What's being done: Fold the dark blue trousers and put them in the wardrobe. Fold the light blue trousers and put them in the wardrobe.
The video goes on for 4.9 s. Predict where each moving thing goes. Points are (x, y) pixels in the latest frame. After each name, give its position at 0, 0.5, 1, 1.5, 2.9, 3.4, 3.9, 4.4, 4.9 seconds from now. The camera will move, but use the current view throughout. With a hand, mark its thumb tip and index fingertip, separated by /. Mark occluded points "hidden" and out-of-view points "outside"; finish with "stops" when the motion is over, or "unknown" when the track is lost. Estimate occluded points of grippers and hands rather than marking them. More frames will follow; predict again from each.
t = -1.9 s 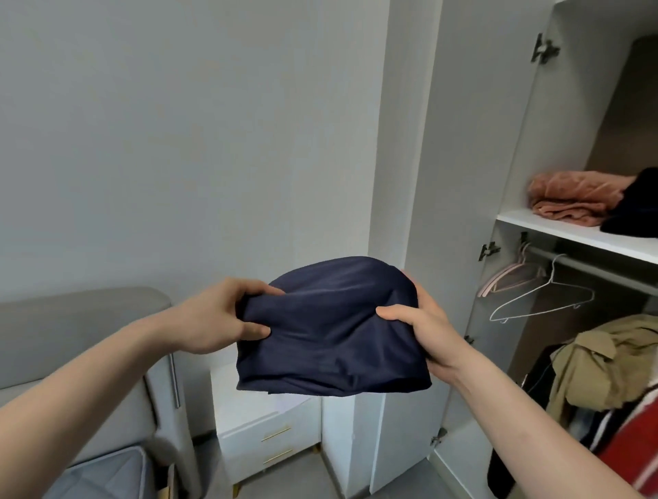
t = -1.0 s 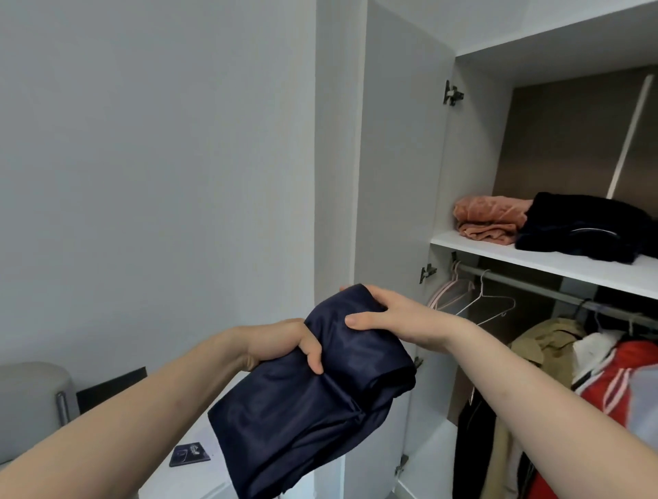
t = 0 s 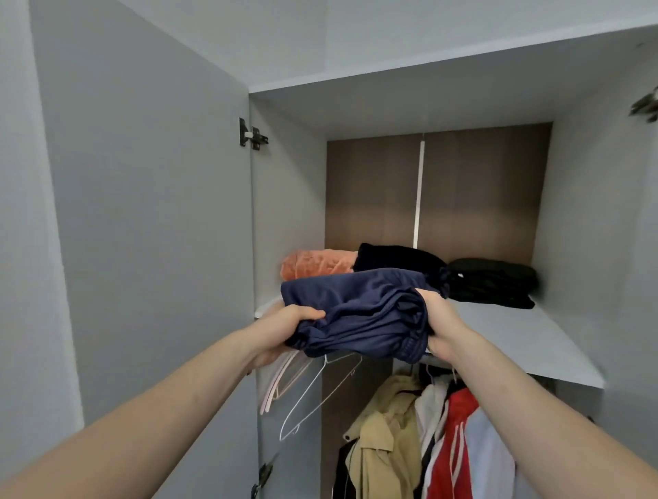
folded dark blue trousers: (360, 314) (462, 316) (511, 307) (498, 294) (440, 296) hidden hidden hidden hidden
left hand: (326, 319)/(328, 318) (435, 306)/(428, 293) (483, 294)/(471, 294) (412, 307)/(422, 283) (275, 392)/(275, 360) outside unknown
right hand: (403, 296)/(400, 295) (512, 298)/(529, 296) (497, 318)/(503, 295) (485, 303)/(489, 283) (314, 369)/(308, 344) outside unknown

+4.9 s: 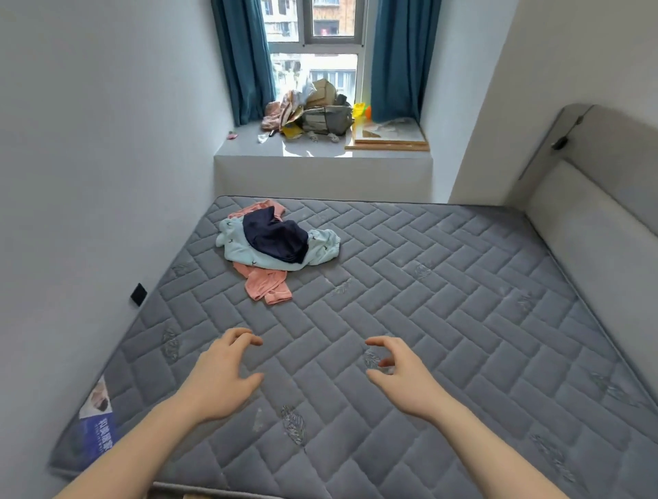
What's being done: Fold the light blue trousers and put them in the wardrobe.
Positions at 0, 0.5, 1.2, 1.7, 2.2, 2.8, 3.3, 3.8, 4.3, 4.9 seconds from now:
dark blue trousers with white side stripes: (276, 236) (276, 236) (276, 236) (280, 237) (277, 245) (266, 304) (232, 300) (261, 334) (298, 303) (274, 349)
left hand: (263, 374)/(262, 343) (210, 312)/(209, 289) (248, 320)/(219, 300) (250, 318)/(219, 303) (249, 320)/(219, 302) (228, 362)/(224, 345) (236, 336)/(233, 305) (267, 281)/(258, 285) (258, 209)/(257, 211) (215, 300)/(222, 296)
right hand: (368, 369)/(364, 341) (287, 287)/(290, 267) (275, 326)/(285, 311) (286, 258)/(300, 249) (278, 272)/(283, 272) (263, 359)/(278, 355) (242, 325)/(242, 323) (257, 345)/(294, 317) (342, 274)/(347, 272) (300, 321)/(308, 331)

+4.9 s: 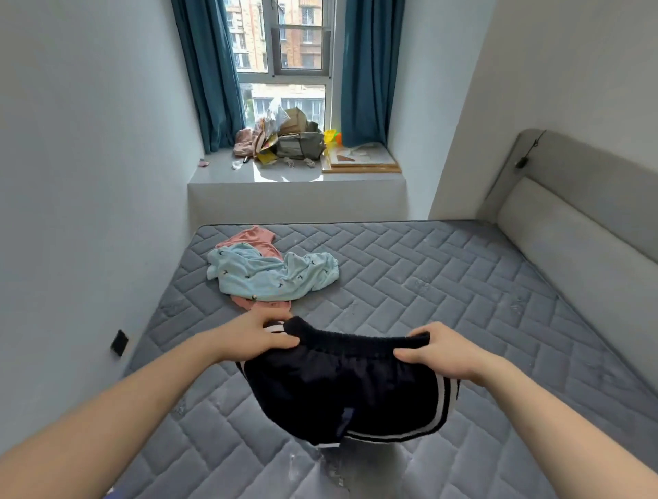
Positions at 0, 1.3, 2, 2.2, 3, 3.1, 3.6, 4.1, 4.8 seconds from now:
dark blue trousers with white side stripes: (344, 386) (351, 83) (327, 296) (326, 365) (326, 421) (328, 423) (358, 394) (365, 386) (355, 367)
left hand: (298, 340)/(302, 335) outside (295, 321)/(290, 320) (295, 406)/(292, 400) outside outside (361, 477)/(372, 450) (366, 456)/(375, 444) (313, 365)/(306, 348)
right hand: (394, 352)/(403, 362) (448, 10)/(443, 5) (390, 323)/(378, 320) (386, 411)/(374, 408) outside/(380, 491) (385, 498)/(391, 472) (404, 479)/(393, 466) (393, 435)/(393, 428) (362, 366)/(360, 367)

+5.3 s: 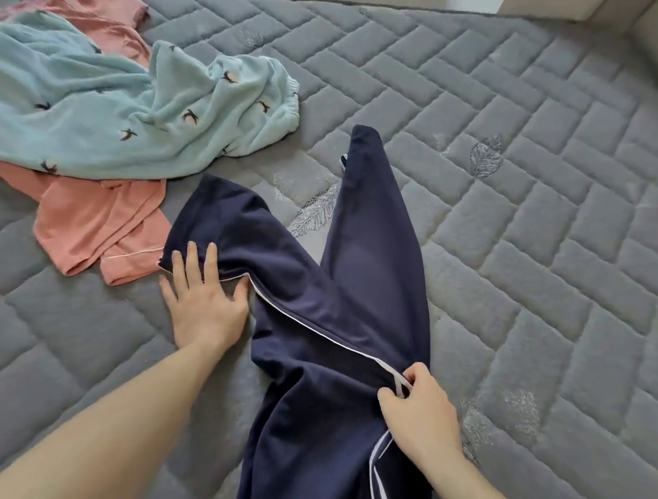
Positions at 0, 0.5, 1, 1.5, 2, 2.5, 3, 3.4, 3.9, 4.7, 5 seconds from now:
dark blue trousers with white side stripes: (334, 355) (335, 334) (332, 309) (332, 314) (335, 309) (326, 323) (335, 351) (346, 316) (365, 312) (367, 316) (372, 322)
left hand: (242, 277)/(207, 246) (242, 279)/(209, 247) (242, 280)/(209, 249) (242, 280)/(208, 250) (242, 280)/(208, 249) (242, 278)/(209, 248) (207, 268)/(216, 248) (383, 104)/(391, 111) (379, 223)/(395, 203) (440, 214)/(416, 209) (424, 221)/(415, 229)
right hand: (390, 393)/(399, 389) (383, 189)/(378, 198) (365, 148)/(375, 129) (372, 169)/(379, 186) (412, 153)/(403, 142) (355, 249)/(368, 226) (407, 335)/(449, 308) (425, 332)/(475, 331) (420, 334)/(485, 329) stops

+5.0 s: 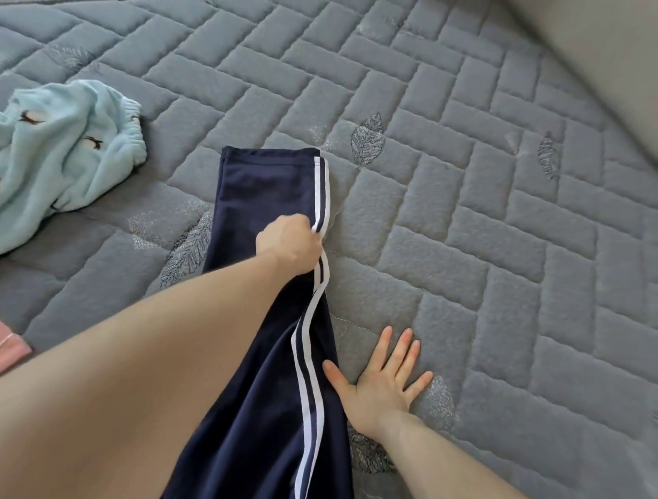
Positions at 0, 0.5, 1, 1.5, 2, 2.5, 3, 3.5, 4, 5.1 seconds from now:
dark blue trousers with white side stripes: (278, 355) (266, 358) (251, 448) outside outside outside outside outside (260, 473) outside
left hand: (310, 230)/(302, 241) (306, 384)/(300, 350) outside outside outside outside outside outside outside unknown
right hand: (324, 359)/(391, 328) (325, 358)/(393, 327) (342, 397)/(385, 345) outside outside outside outside outside outside outside

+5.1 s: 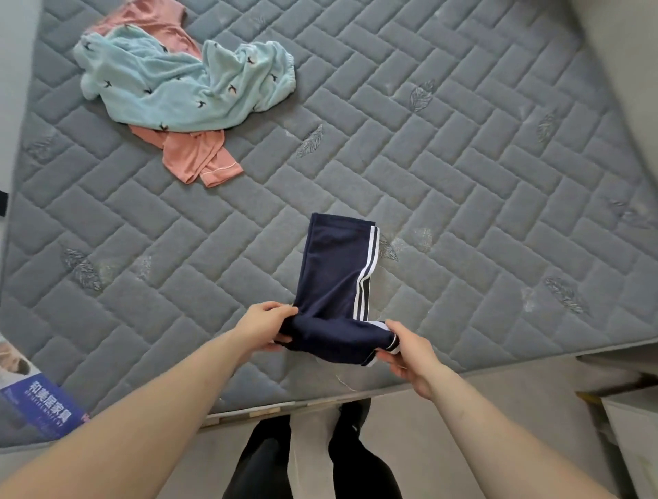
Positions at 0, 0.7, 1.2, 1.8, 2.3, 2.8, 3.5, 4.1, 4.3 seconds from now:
dark blue trousers with white side stripes: (337, 298) (336, 262) (343, 277) (349, 283) (345, 280) (371, 294) (376, 300) (372, 309) (375, 307)
left hand: (297, 309)/(296, 313) (303, 247)/(287, 255) (338, 324)/(330, 325) (341, 255)/(325, 225) (319, 260)/(316, 254) (366, 277)/(378, 250) (394, 325)/(402, 286) (357, 318)/(331, 302) (377, 322)/(347, 330)
right hand: (384, 324)/(380, 331) (372, 263)/(386, 270) (358, 304)/(366, 307) (373, 292)/(380, 297) (370, 285)/(382, 269) (379, 281)/(375, 282) (424, 289)/(414, 281) (390, 280)/(408, 279) (395, 287)/(430, 269)

